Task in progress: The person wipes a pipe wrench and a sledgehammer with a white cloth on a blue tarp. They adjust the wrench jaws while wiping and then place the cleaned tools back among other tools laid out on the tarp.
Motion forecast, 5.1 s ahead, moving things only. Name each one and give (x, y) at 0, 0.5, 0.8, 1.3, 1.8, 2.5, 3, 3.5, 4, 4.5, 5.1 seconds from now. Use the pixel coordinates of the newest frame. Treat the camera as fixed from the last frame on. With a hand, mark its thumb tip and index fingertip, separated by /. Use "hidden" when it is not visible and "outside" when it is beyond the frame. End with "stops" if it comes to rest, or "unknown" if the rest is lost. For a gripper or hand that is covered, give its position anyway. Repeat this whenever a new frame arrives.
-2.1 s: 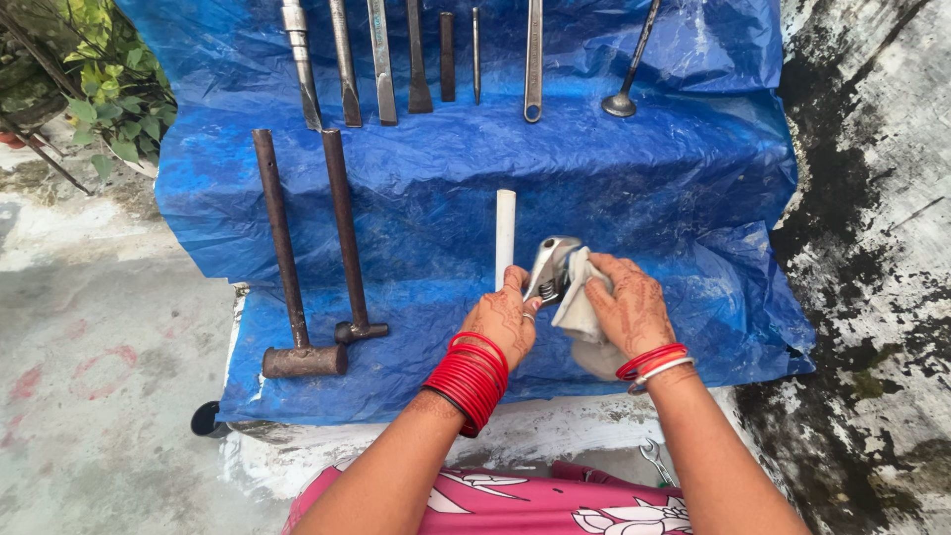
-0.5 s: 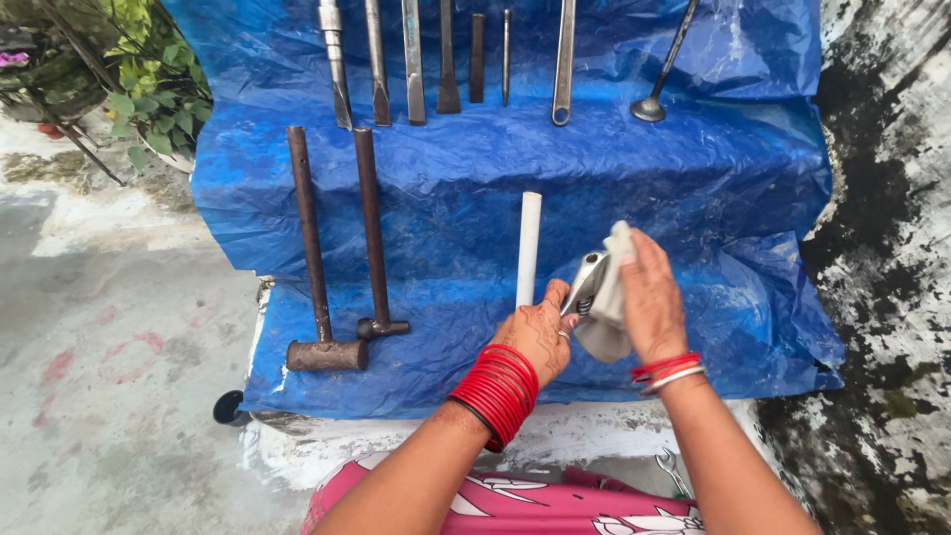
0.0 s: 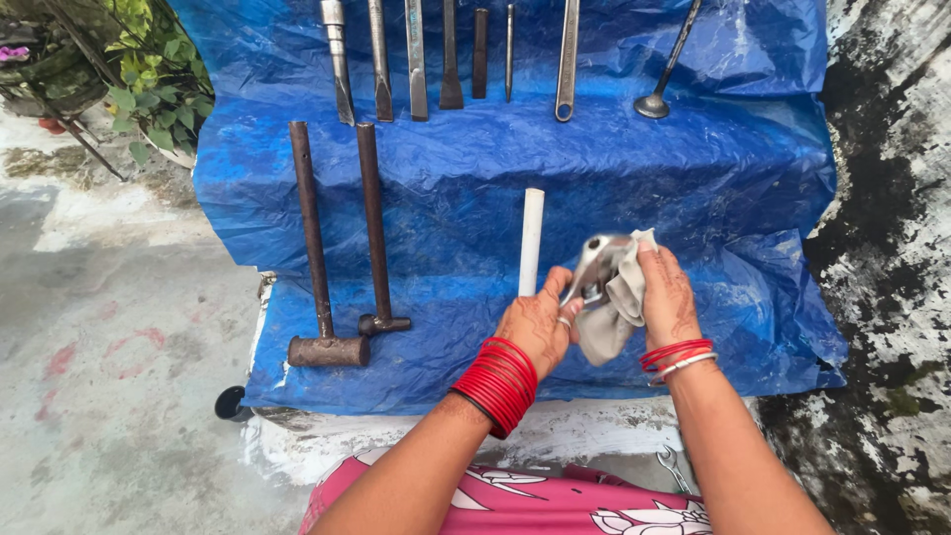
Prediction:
large silver adjustable wrench: (588, 276) (566, 256) (589, 276) (554, 251) (574, 278) (538, 281) (561, 265) (580, 254) (581, 262) (576, 255) (566, 259)
white cloth: (614, 305) (592, 302) (623, 285) (564, 331) (610, 317) (565, 280) (691, 252) (602, 280) (666, 267) (701, 271) (729, 244)
left hand: (576, 303)/(573, 287) (564, 270)/(561, 250) (583, 299)/(579, 282) (551, 256)/(547, 245) (535, 245)/(557, 224) (520, 247)/(526, 268) (490, 235)/(499, 251) (502, 242)/(516, 256) (505, 247)/(515, 261) (474, 237)/(483, 242) (476, 233)/(486, 252)
right hand: (647, 242)/(630, 242) (604, 262)/(601, 238) (646, 242)/(631, 225) (556, 316)/(545, 285) (595, 323)/(588, 288) (557, 300)/(565, 255) (682, 257)/(700, 231) (634, 254)/(615, 247) (715, 240)/(697, 228) (748, 235)/(731, 224) (679, 237)/(715, 218)

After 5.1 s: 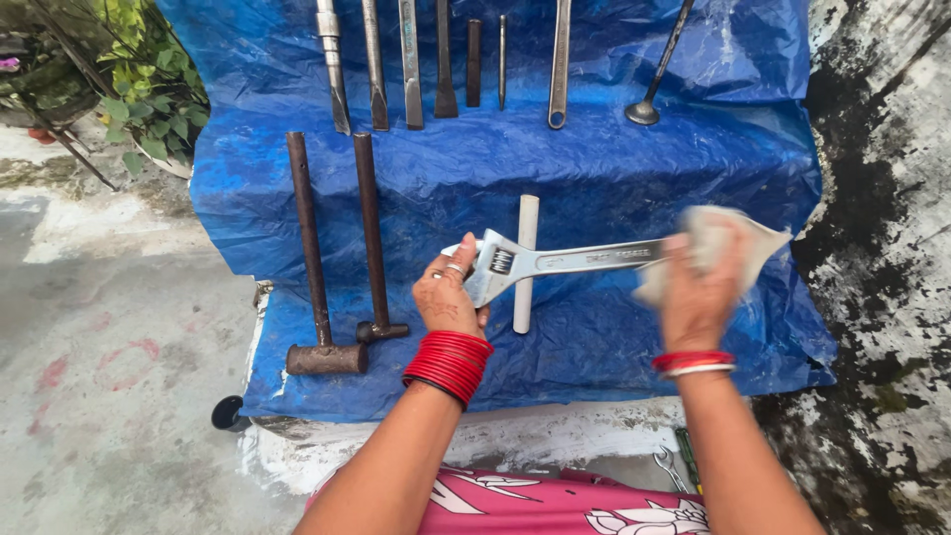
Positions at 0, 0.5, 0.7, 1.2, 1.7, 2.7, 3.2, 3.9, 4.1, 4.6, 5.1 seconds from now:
large silver adjustable wrench: (557, 262) (549, 273) (551, 275) (546, 280) (501, 256) (572, 285) (568, 279) (561, 271) stops
white cloth: (716, 245) (650, 252) (656, 253) (586, 292) (549, 311) (607, 321) (592, 328) stops
left hand: (468, 237)/(478, 255) (483, 239)/(492, 250) (487, 240)/(496, 252) (498, 237)/(502, 249) (513, 256)/(530, 264) (572, 302)/(571, 323) (571, 292)/(566, 319) stops
right hand: (667, 238)/(702, 220) (588, 296)/(583, 251) (586, 293)/(585, 255) (552, 299)/(579, 279) (524, 304)/(536, 285) (630, 265)/(616, 252) (594, 260)/(579, 262) (575, 277)/(568, 269) (578, 276)/(570, 265) (588, 272)/(574, 273) (580, 281)/(576, 266)

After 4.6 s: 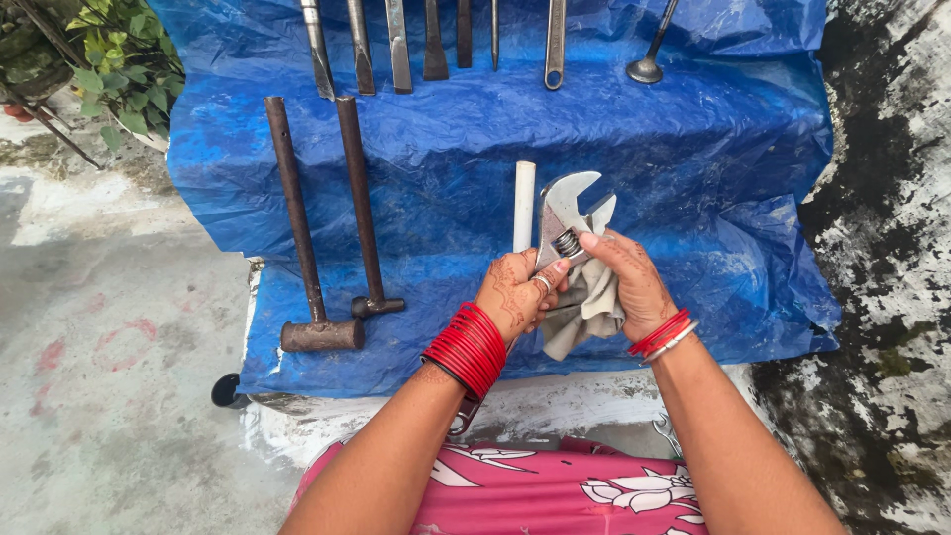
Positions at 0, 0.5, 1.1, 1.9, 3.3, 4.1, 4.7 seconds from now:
white cloth: (588, 302) (588, 304) (585, 305) (595, 239) (575, 309) stops
left hand: (568, 260)/(562, 289) (566, 264)/(561, 289) (566, 266)/(561, 286) (566, 290)/(547, 285) (530, 226)/(560, 284) stops
right hand: (586, 242)/(571, 243) (578, 252)/(573, 236) (579, 242)/(566, 240) (579, 243)/(589, 225) (568, 242)/(563, 228) stops

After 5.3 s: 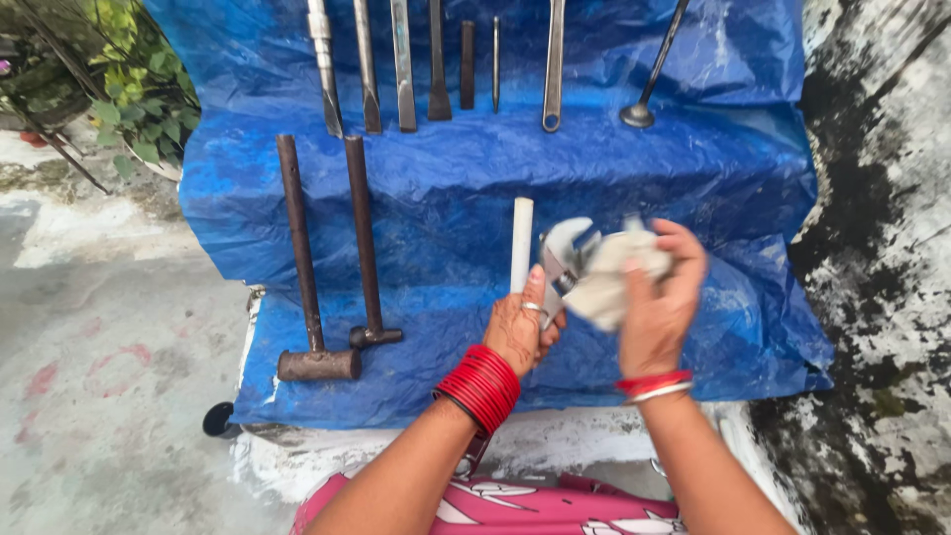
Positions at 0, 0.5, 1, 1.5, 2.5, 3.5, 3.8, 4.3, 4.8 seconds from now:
large silver adjustable wrench: (557, 282) (559, 270) (579, 292) (564, 296) (521, 252) (558, 268) (560, 271) (557, 265) (506, 246)
white cloth: (614, 276) (590, 265) (625, 281) (597, 288) (589, 336) (582, 347) (584, 343) (580, 342) (542, 283)
left hand: (531, 266)/(556, 327) (552, 283)/(562, 343) (576, 297)/(569, 341) (565, 315)/(540, 322) (524, 246)/(529, 300) (568, 279)/(555, 317) (557, 273)/(557, 318) (558, 272)/(558, 313) (504, 256)/(527, 258)
right hand: (631, 265)/(646, 239) (583, 260)/(624, 216) (660, 242)/(651, 225) (613, 248)/(601, 237) (593, 263)/(579, 286) (599, 265)/(572, 281) (604, 261)/(579, 284) (605, 262)/(574, 282) (550, 294)/(557, 265)

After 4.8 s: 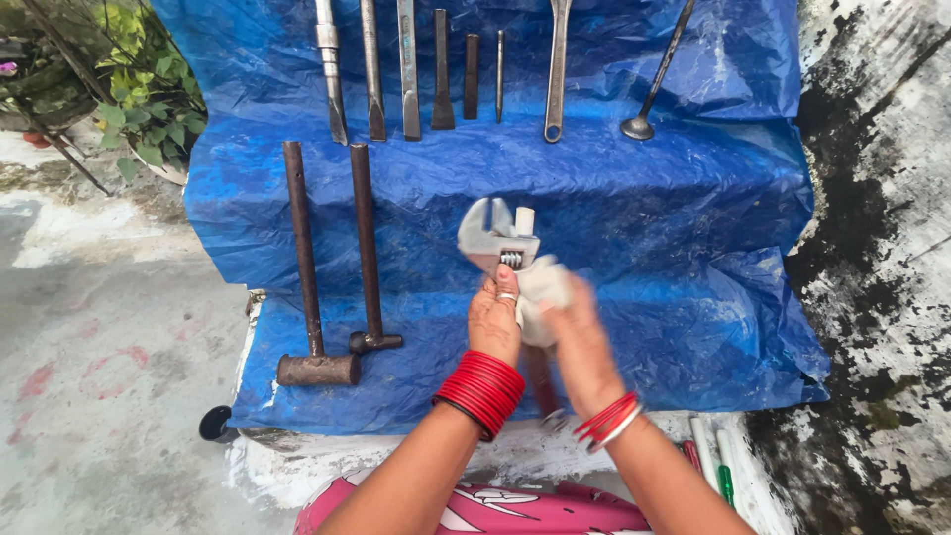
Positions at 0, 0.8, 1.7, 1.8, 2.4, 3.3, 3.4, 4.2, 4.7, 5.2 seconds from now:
large silver adjustable wrench: (507, 257) (533, 297) (532, 293) (529, 293) (501, 300) (520, 318) (520, 320) (517, 303) (515, 300) (539, 282)
white cloth: (542, 294) (655, 282) (633, 301) (639, 325) (568, 303) (569, 310) (562, 310) (583, 298) (558, 317) (565, 347)
left hand: (505, 267)/(528, 270) (469, 258)/(489, 268) (471, 300)/(468, 260) (466, 296)/(466, 258) (507, 324)/(508, 271) (474, 304)/(485, 269) (479, 307)/(490, 272) (456, 287)/(465, 254) (493, 265)/(518, 241) (549, 295)/(556, 280)
right hand: (550, 305)/(557, 277) (585, 317)/(580, 288) (626, 317)/(629, 290) (645, 326)/(638, 287) (526, 318)/(548, 287) (555, 307)/(567, 296) (551, 309)/(563, 298) (571, 302)/(599, 282) (547, 338)/(546, 315) (564, 341)/(538, 327)

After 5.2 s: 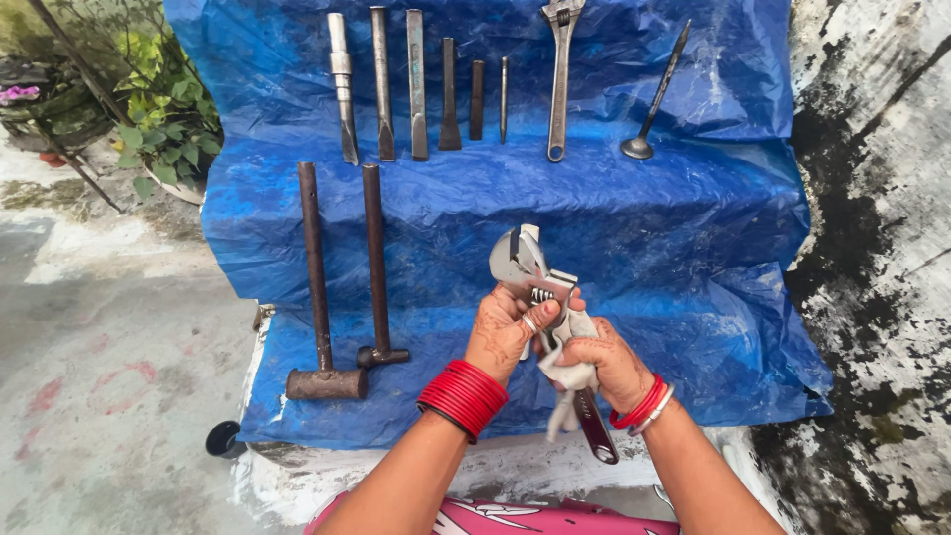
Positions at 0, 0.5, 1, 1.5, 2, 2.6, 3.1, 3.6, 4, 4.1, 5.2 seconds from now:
large silver adjustable wrench: (544, 294) (542, 299) (538, 302) (563, 316) (563, 313) (549, 307) (552, 313) (552, 317) (548, 321) (550, 318) (521, 287)
white cloth: (569, 357) (626, 303) (574, 317) (598, 340) (596, 347) (621, 308) (589, 310) (590, 318) (596, 341) (590, 342) (573, 355)
left hand: (553, 306)/(560, 292) (562, 314)/(552, 285) (548, 334)/(554, 287) (574, 339)/(575, 306) (576, 340)/(579, 303) (560, 331)/(534, 291) (557, 336)/(545, 302) (555, 340)/(544, 304) (570, 343)/(550, 313) (571, 335)/(550, 304) (543, 295)/(534, 279)
right hand: (568, 351)/(543, 338) (634, 277)/(642, 255) (586, 300)/(579, 276) (604, 303)/(595, 269) (587, 319)/(588, 279) (647, 280)/(654, 255) (591, 288)/(581, 275) (591, 288)/(581, 278) (604, 294)/(583, 288) (605, 290)/(595, 281) (576, 307)/(566, 301)

